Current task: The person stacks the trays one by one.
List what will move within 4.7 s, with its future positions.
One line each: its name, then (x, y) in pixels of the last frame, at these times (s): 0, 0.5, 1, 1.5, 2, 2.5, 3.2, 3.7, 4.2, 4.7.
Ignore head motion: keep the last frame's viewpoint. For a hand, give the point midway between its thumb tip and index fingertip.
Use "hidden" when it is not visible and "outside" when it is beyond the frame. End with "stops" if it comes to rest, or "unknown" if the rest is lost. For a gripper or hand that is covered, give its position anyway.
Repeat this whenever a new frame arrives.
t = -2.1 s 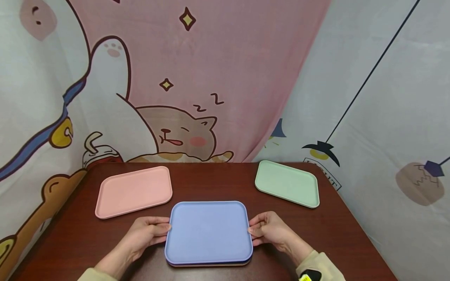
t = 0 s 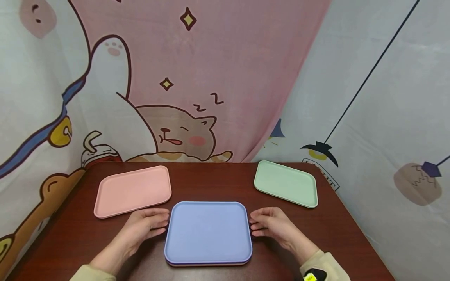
left hand: (173, 215) (171, 209) (165, 203) (157, 199) (148, 196) (127, 194) (108, 196) (96, 198) (91, 202) (89, 203)
right hand: (255, 217) (254, 208) (250, 203) (243, 197) (234, 193) (226, 188) (215, 182) (210, 180) (205, 181) (199, 180)

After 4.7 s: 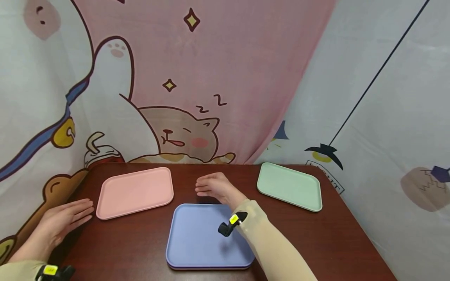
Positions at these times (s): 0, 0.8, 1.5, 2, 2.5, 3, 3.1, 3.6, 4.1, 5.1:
pink plastic tray: (136, 193) (136, 193) (136, 193) (136, 193) (136, 193) (136, 193) (136, 193) (133, 191) (137, 187) (163, 181)
left hand: (91, 205) (92, 206) (99, 202) (101, 201) (100, 201) (101, 203) (99, 203) (99, 202) (106, 198) (131, 185)
right hand: (201, 182) (191, 186) (183, 188) (179, 190) (178, 189) (177, 191) (176, 191) (176, 189) (180, 185) (204, 173)

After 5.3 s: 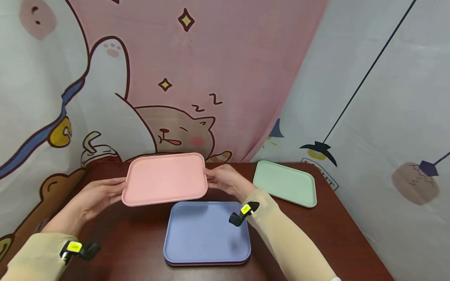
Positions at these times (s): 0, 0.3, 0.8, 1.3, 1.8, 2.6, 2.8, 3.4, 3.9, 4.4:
pink plastic tray: (165, 180) (173, 181) (182, 186) (192, 191) (199, 197) (208, 207) (209, 211) (208, 221) (208, 226) (208, 228)
left hand: (133, 183) (139, 184) (146, 186) (156, 191) (163, 195) (173, 206) (174, 210) (175, 219) (175, 225) (174, 228)
right hand: (206, 173) (214, 176) (225, 183) (235, 189) (242, 195) (251, 205) (252, 209) (251, 220) (251, 225) (251, 226)

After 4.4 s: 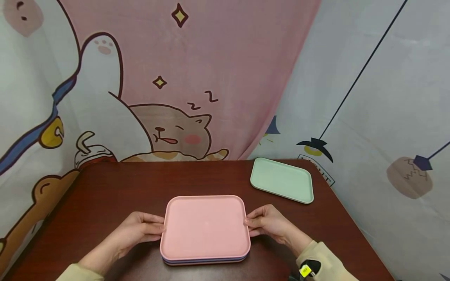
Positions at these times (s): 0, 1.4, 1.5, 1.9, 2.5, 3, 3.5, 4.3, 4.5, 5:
left hand: (171, 227) (170, 226) (169, 223) (168, 208) (179, 190) (191, 178) (205, 171) (234, 166) (238, 166) (251, 168)
right hand: (249, 223) (249, 223) (251, 221) (261, 212) (275, 200) (288, 193) (302, 189) (326, 187) (330, 189) (332, 192)

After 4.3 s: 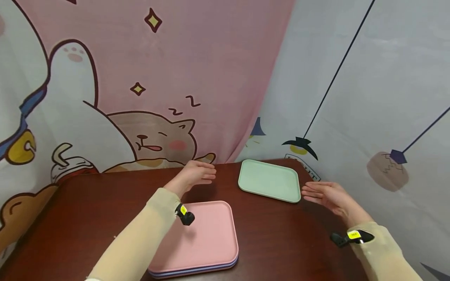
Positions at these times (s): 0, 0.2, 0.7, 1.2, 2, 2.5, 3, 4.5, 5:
green plastic tray: (269, 181) (269, 181) (269, 181) (269, 181) (269, 181) (269, 181) (270, 180) (265, 174) (258, 172)
left hand: (220, 170) (224, 169) (237, 171) (240, 174) (244, 176) (244, 177) (245, 176) (237, 169) (228, 170)
right hand: (311, 185) (315, 187) (318, 189) (315, 190) (308, 190) (305, 190) (305, 189) (303, 184) (298, 182)

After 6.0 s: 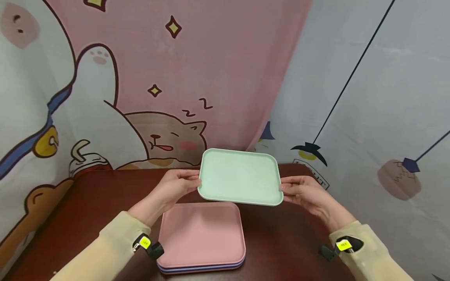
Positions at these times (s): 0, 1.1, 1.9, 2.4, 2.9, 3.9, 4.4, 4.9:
green plastic tray: (240, 176) (219, 188) (210, 206) (206, 213) (205, 222) (202, 229) stops
left hand: (206, 178) (183, 193) (173, 213) (169, 220) (168, 229) (165, 238) stops
right hand: (283, 186) (266, 196) (258, 210) (253, 218) (251, 226) (248, 233) stops

